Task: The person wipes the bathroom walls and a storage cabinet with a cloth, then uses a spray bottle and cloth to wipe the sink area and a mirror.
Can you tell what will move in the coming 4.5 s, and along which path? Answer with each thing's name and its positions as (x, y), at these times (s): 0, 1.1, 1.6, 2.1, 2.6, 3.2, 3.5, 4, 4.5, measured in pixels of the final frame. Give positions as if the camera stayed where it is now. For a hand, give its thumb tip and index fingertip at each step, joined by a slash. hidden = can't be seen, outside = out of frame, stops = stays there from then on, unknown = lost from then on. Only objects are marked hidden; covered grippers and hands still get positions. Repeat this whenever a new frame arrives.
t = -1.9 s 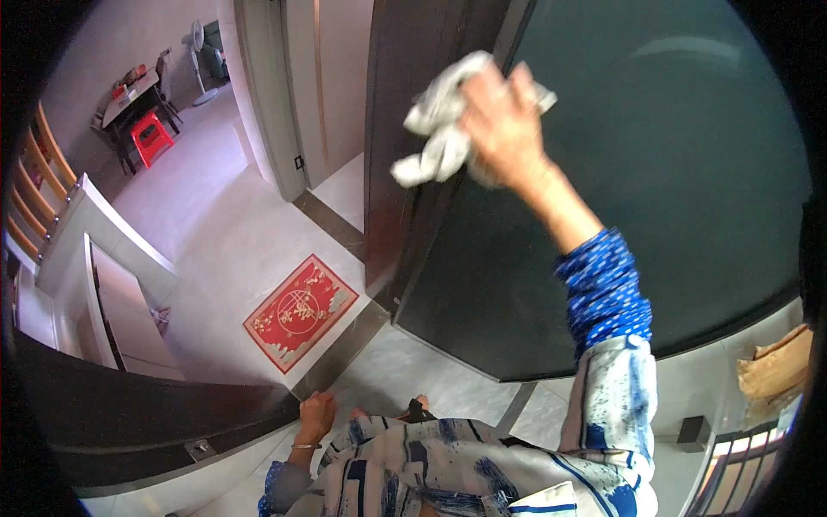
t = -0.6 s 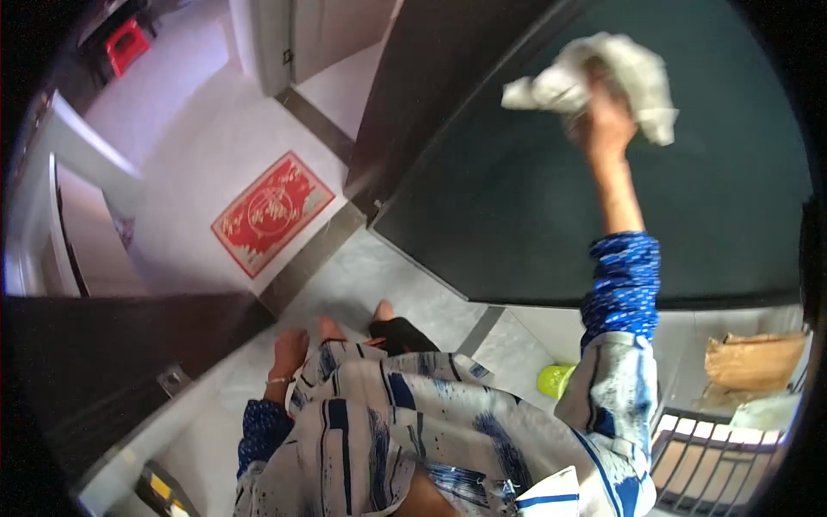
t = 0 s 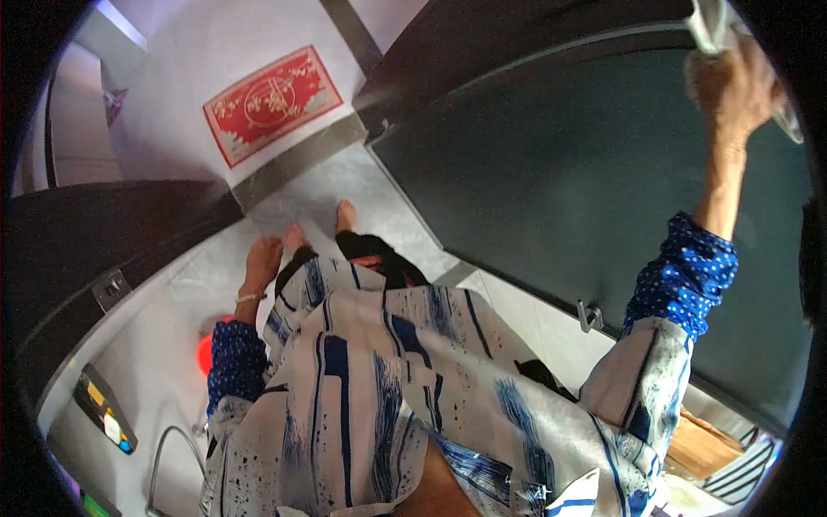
white cloth: (718, 31) (527, 98) (486, 92) (532, 122) (491, 135) (415, 249) (445, 206) (443, 231) (441, 259)

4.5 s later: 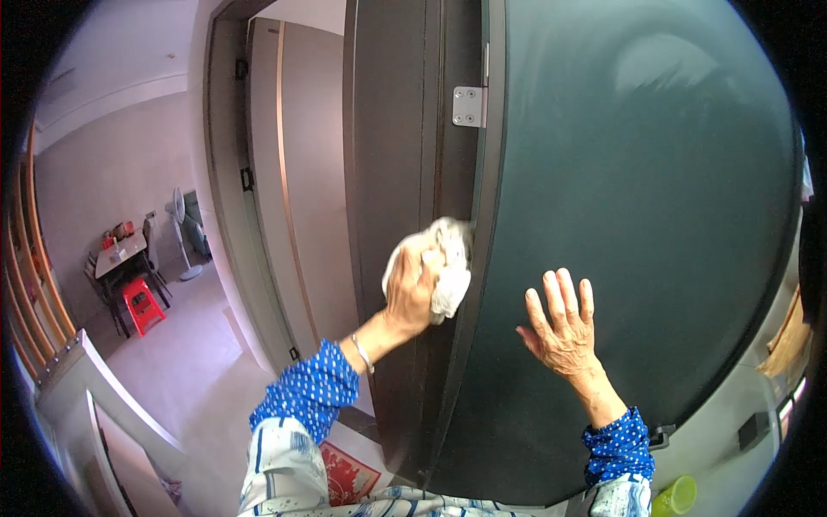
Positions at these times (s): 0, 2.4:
white cloth: (438, 262) (437, 183)
left hand: (448, 263)/(441, 247) (453, 180)/(453, 163)
right hand: (523, 329)/(528, 295) (675, 155)/(724, 139)

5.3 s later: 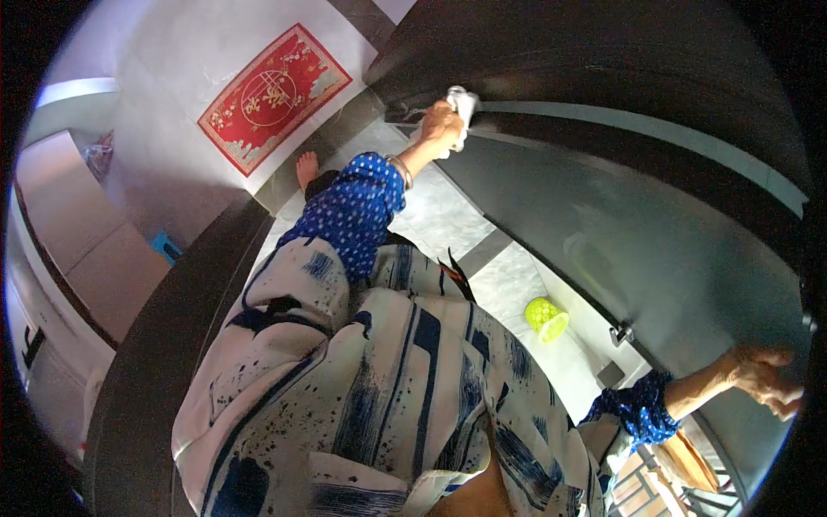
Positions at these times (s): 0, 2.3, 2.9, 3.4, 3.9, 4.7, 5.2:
white cloth: (460, 109) (434, 200) (190, 370) (136, 477) hidden hidden (163, 452)
left hand: (454, 117)/(458, 126) (432, 173)/(416, 147) (198, 406)/(148, 382) (218, 481)/(199, 482) (249, 484)/(238, 480) (270, 490)/(263, 489) (293, 479)/(287, 478)

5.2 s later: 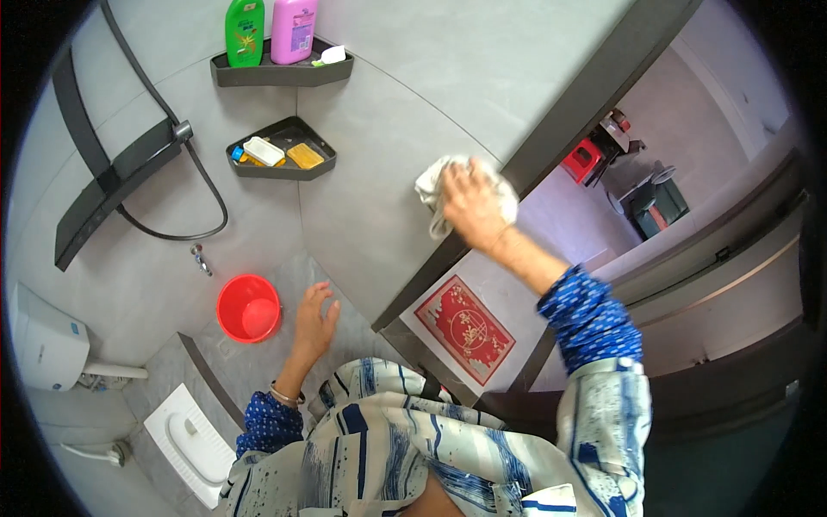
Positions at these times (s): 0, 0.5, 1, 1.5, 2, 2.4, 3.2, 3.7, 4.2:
white cloth: (459, 191) (552, 30) (403, 189) (413, 254) (400, 55) (389, 252) (404, 194) (347, 115) (342, 119)
left hand: (336, 304)/(331, 293) (316, 301)/(310, 290) (293, 342)/(286, 334) (288, 341)/(279, 334) (297, 322)/(291, 311) (331, 318)/(313, 287) (427, 209)/(410, 188) (350, 94)/(346, 98) (344, 107)/(338, 111)
right hand: (461, 197)/(459, 174) (464, 29)/(459, 18) (425, 180)/(415, 164) (408, 259)/(405, 249) (424, 71)/(418, 54) (411, 250)/(406, 242) (498, 180)/(510, 146) (524, 144)/(538, 126) (523, 136)/(534, 119)

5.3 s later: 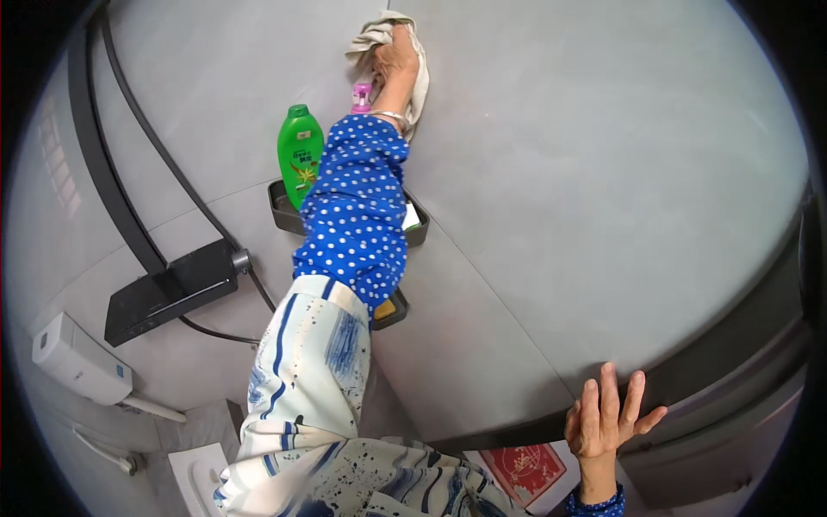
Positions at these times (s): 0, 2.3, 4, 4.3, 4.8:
white cloth: (392, 54) (748, 385) hidden (556, 411) (588, 396)
right hand: (592, 397)/(597, 379) (592, 432)/(628, 408) (737, 237)/(759, 223) (559, 405)/(573, 393) (566, 392)/(603, 384)

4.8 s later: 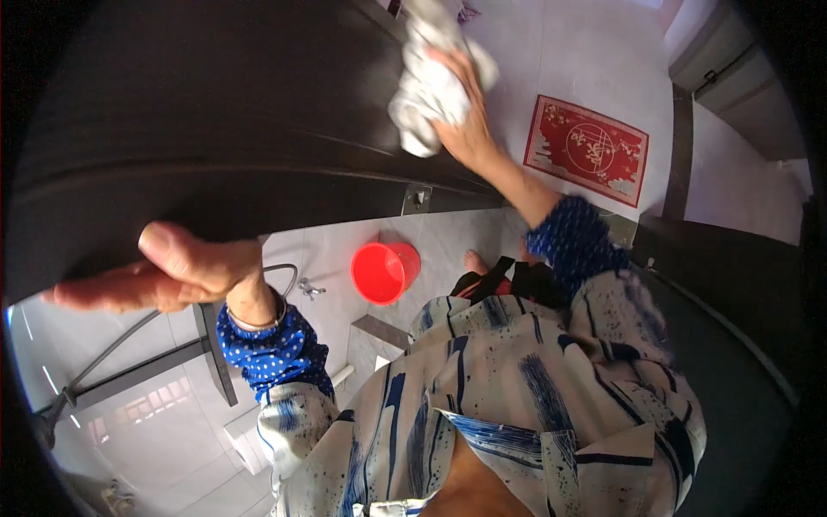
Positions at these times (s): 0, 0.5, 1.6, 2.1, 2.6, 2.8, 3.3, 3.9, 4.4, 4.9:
white cloth: (432, 84) (416, 105) (490, 199) (475, 198) (447, 218) (360, 272) (391, 189) (279, 172) (385, 187) (498, 192)
left hand: (153, 213)/(45, 293) (176, 192)/(135, 239) (178, 270)/(127, 297) (170, 263)/(107, 305) (179, 250)/(112, 253) (280, 305)/(228, 301) (367, 358)/(351, 349) (398, 387)/(389, 382) (455, 428)/(451, 427) (476, 417)/(477, 416)
right hand: (403, 108)/(421, 57) (380, 142)/(408, 88) (484, 190)/(488, 184) (470, 184)/(464, 187) (434, 197)/(428, 200) (338, 276)/(327, 241) (382, 201)/(360, 192) (307, 185)/(271, 190) (389, 190)/(379, 187) (497, 196)/(493, 196)

